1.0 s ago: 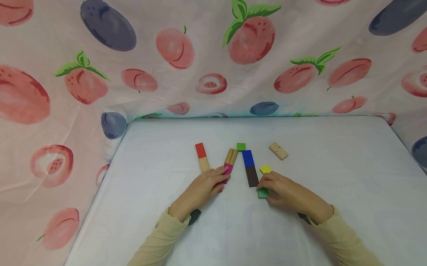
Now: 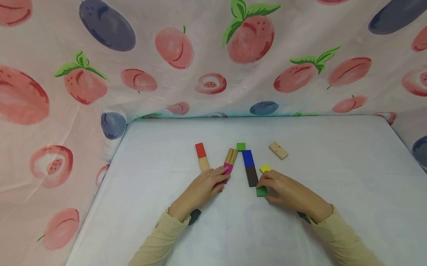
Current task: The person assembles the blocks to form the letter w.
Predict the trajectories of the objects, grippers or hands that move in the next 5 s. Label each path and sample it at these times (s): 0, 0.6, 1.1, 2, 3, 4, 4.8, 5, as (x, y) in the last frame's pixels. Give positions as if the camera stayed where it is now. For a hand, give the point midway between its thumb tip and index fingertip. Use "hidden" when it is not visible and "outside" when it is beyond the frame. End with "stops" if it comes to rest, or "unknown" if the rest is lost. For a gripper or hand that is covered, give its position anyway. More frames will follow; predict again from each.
long yellow block: (266, 169) (271, 178) (271, 177) (271, 177) (270, 170) stops
right hand: (264, 193) (266, 185) (268, 177) (266, 174) (266, 165) stops

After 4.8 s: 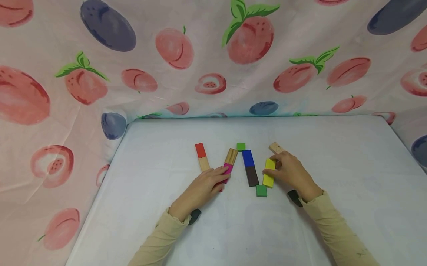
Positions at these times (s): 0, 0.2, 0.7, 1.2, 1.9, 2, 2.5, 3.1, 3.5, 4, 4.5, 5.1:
right hand: (268, 167) (268, 166) (271, 159) (274, 151) (277, 149) (277, 148) (275, 148) stops

